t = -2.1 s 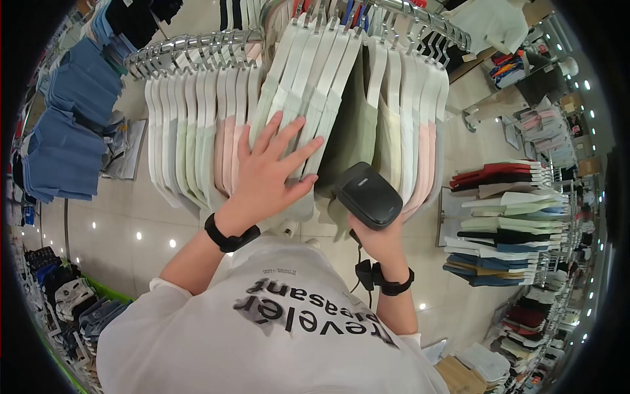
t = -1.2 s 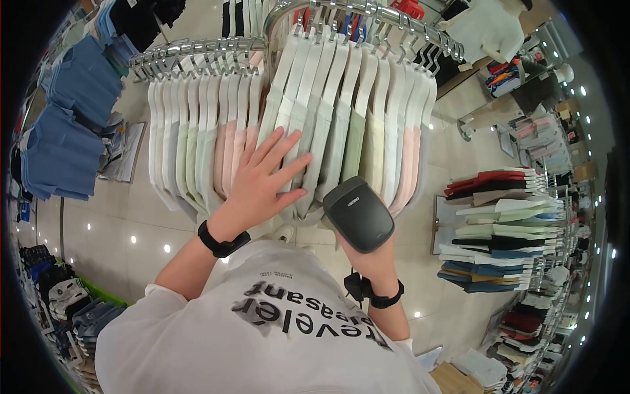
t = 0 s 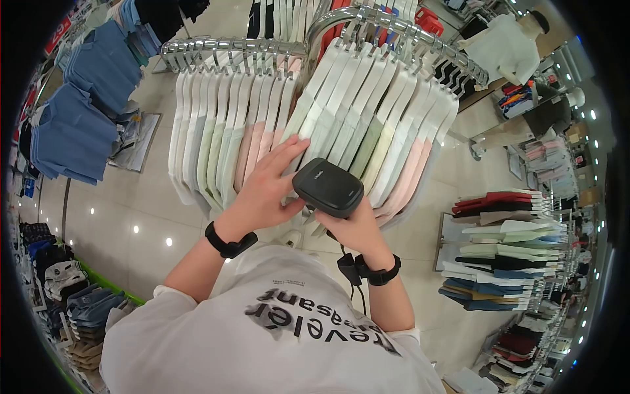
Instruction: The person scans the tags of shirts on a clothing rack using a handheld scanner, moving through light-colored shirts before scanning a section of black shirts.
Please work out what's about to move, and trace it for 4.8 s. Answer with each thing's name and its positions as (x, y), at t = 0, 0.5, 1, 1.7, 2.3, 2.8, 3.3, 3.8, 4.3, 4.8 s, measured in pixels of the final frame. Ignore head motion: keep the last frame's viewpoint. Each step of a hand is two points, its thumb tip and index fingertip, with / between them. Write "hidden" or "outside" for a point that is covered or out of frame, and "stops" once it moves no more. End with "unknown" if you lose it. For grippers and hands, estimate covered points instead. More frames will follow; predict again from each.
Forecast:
black handheld barcode scanner: (328, 188) (369, 203) (335, 196) (310, 171) (317, 174) (347, 200) (342, 206) (346, 208) (331, 213) (342, 222)
pale mint T-shirt on a hanger: (344, 135) (330, 137) (341, 136) (330, 125) (336, 130) (351, 149) stops
pale mint T-shirt on a hanger: (323, 129) (315, 131) (321, 130) (318, 124) (323, 126) (326, 139) (338, 147) stops
white T-shirt on a hanger: (309, 121) (304, 121) (309, 122) (306, 121) (310, 123) (311, 133) (319, 135) (312, 140) (323, 140) (323, 140)
pale green T-shirt on a hanger: (296, 117) (292, 116) (296, 117) (292, 116) (294, 116) (297, 121) (302, 120) (299, 124) (303, 134) (302, 135)
left hand: (299, 199)/(317, 174) (296, 190)/(312, 164) (298, 194)/(313, 159) (295, 193)/(305, 166) (296, 192)/(302, 174) (301, 189)/(306, 160) (309, 181)/(299, 167) (299, 188)/(292, 175) (307, 194)/(300, 177) (305, 191)/(301, 179)
right hand: (317, 215)/(326, 180) (349, 227)/(354, 209) (315, 220)/(333, 170) (300, 198)/(307, 167) (305, 203)/(316, 172) (331, 227)/(338, 195) (329, 232)/(342, 190) (333, 234)/(345, 192) (321, 239)/(344, 191) (330, 243)/(342, 199)

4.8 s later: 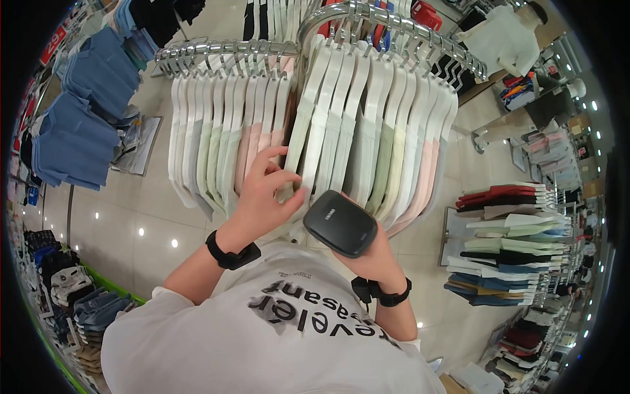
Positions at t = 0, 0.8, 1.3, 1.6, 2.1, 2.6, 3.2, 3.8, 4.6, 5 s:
black handheld barcode scanner: (340, 224) (434, 233) (460, 235) (464, 233) (468, 191) (469, 131) (465, 101) (433, 73) (429, 106) (433, 96)
gray logo T-shirt on a hanger: (439, 179) (439, 179) (439, 179) (439, 179) (439, 179) (439, 179) (439, 179) (444, 154) (416, 156) (419, 156)
pale green T-shirt on a hanger: (297, 136) (308, 144) stops
left hand: (302, 193)/(298, 180) (336, 180)/(328, 165) (359, 186)/(350, 182) (349, 181)/(342, 177) (341, 171)/(339, 170) (336, 166)/(335, 162) (366, 188)/(365, 195) (434, 201)/(433, 207) (411, 202)/(392, 205) (404, 207)/(384, 212)
right hand: (329, 245)/(340, 200) (413, 248)/(414, 228) (444, 249)/(446, 232) (451, 247)/(452, 233) (454, 207)/(453, 191) (455, 147)/(451, 122) (457, 119)/(454, 104) (434, 90)/(425, 80) (433, 121)/(422, 113) (434, 110)/(427, 101)

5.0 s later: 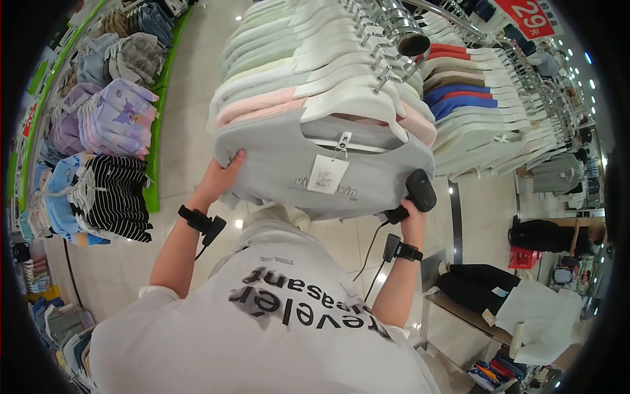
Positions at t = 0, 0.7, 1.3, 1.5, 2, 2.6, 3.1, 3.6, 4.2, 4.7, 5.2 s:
black handheld barcode scanner: (420, 191) (428, 183) (304, 154) (274, 150) (253, 169) (253, 177) (265, 200) (268, 200) (255, 189) (234, 188) (237, 201)
gray logo T-shirt on a hanger: (323, 177) (323, 165) (305, 163) (289, 168) (253, 171) (255, 188) (391, 153) (390, 155) (384, 142) (383, 146) (386, 147)
pink T-shirt on a hanger: (271, 110) (271, 110) (271, 110) (271, 110) (243, 138) (263, 149) (276, 169) (280, 170) (264, 155) (268, 156) (277, 167)
pink T-shirt on a hanger: (261, 100) (261, 100) (261, 100) (261, 100) (261, 100) (267, 120) (280, 130) (282, 135) (288, 141) (257, 158) (260, 160)
light gray T-shirt on a hanger: (263, 89) (263, 89) (263, 89) (263, 89) (263, 89) (263, 89) (263, 89) (263, 89) (263, 89) (263, 89) (278, 125)
left hand: (244, 150)/(242, 144) (259, 195)/(259, 181) (244, 204)/(236, 204) (233, 207)/(231, 204) (205, 178)/(208, 176) (235, 136)/(231, 135) (224, 127)/(227, 123) (226, 145)/(223, 144) (241, 197)/(243, 194) (228, 202)/(229, 195) (230, 144)/(228, 134)
right hand: (403, 199)/(410, 188) (405, 193)/(418, 176) (303, 169)/(297, 126) (286, 166)/(273, 115) (268, 176)/(254, 134) (270, 186)/(257, 149) (279, 206)/(269, 174) (280, 206)/(272, 175) (271, 196)/(257, 160) (253, 191)/(224, 150) (257, 204)/(228, 160)

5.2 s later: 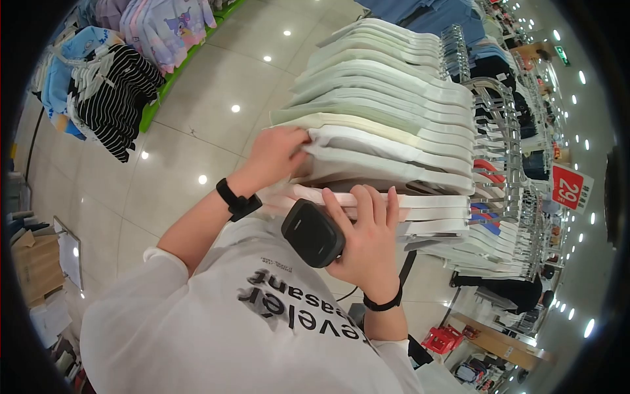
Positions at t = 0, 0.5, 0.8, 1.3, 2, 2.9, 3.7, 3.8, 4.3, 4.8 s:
black handheld barcode scanner: (312, 232) (312, 238) (308, 245) (367, 267) (380, 286) (414, 267) (451, 262) (453, 261) (465, 261) (458, 259)
gray logo T-shirt on a hanger: (421, 233) (414, 232) (374, 210) (365, 204) (365, 204) (366, 206) (349, 213) (349, 214) (354, 205) (366, 212)
pink T-shirt on a hanger: (348, 211) (347, 214) (378, 172) stops
pink T-shirt on a hanger: (340, 197) (343, 201) (375, 156) stops
light gray T-shirt on a hanger: (359, 166) (360, 161) (355, 145) (385, 145) stops
left hand: (303, 151)/(308, 140) (291, 118)/(295, 114) (276, 133)/(275, 132) (338, 167)/(339, 156) (359, 202)/(369, 191) (366, 203)/(367, 185) (356, 195)/(355, 180) (356, 195)/(353, 180) (364, 198)/(361, 179) (372, 200)/(371, 178)
right hand: (325, 242)/(329, 192) (325, 247)/(332, 200) (316, 256)/(323, 213) (352, 280)/(369, 257) (366, 293)/(377, 282) (399, 263)/(409, 260) (434, 250)/(445, 249) (440, 248)/(447, 248) (452, 254)/(460, 252) (446, 259)/(451, 251)

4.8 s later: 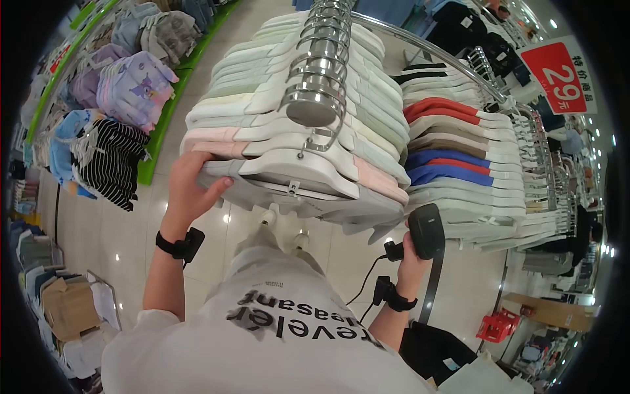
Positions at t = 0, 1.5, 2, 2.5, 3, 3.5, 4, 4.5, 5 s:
black handheld barcode scanner: (425, 231) (403, 236) (414, 243) (413, 243) (407, 262) (400, 253) (412, 252) (392, 246) (371, 268)
gray logo T-shirt on a hanger: (300, 202) (301, 201) (302, 204) (307, 208) (297, 206) (295, 182) (297, 181) (303, 172) (296, 177)
left hand: (230, 180)/(214, 160) (221, 178)/(211, 172) (196, 181)/(198, 165) (235, 191)/(207, 188) (188, 178)/(176, 178) (147, 138)/(139, 141) (152, 131)/(140, 142) (164, 122)/(154, 123) (171, 119)/(154, 125)
right hand: (407, 235)/(413, 223) (382, 243)/(389, 226) (396, 248)/(400, 231) (394, 247)/(402, 228) (382, 274)/(401, 245) (379, 273)/(394, 231) (390, 262)/(404, 233) (369, 250)/(382, 243) (342, 270)/(357, 259)

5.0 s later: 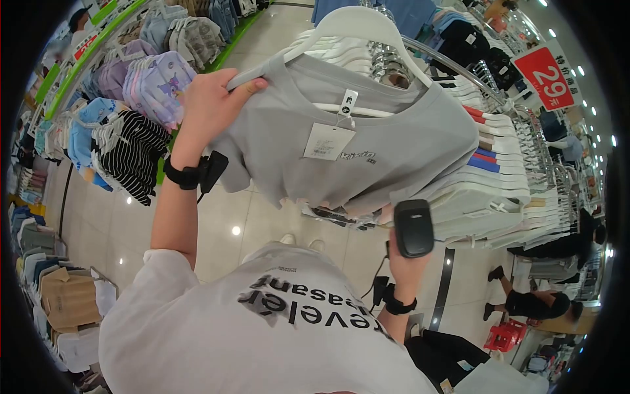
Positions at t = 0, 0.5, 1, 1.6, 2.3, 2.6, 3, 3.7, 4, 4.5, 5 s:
black handheld barcode scanner: (413, 228) (362, 214) (383, 218) (419, 231) (411, 225) (415, 226) (429, 214) (390, 214) (389, 215) (379, 212) (352, 204)
gray logo T-shirt on a hanger: (340, 161) (339, 156) (340, 160) (348, 190) (340, 192) (341, 188) (335, 185) (330, 188) (330, 189) (324, 191) (322, 190)
left hand: (260, 84)/(236, 89) (267, 89)/(231, 99) (259, 95)/(234, 100) (274, 140)/(266, 136) (285, 165)/(262, 161) (276, 160)/(262, 151) (260, 161)/(258, 152) (269, 175)/(266, 163) (262, 172)/(260, 166) (256, 168)/(254, 166) (258, 170)/(255, 168)
right hand: (389, 232)/(401, 222) (343, 225)/(350, 213) (359, 228)/(369, 216) (394, 236)/(403, 228) (387, 230)/(396, 220) (391, 230)/(401, 221) (411, 216)/(435, 202) (372, 221)/(380, 213) (369, 218)/(384, 211) (365, 215)/(376, 209) (336, 215)/(342, 196)

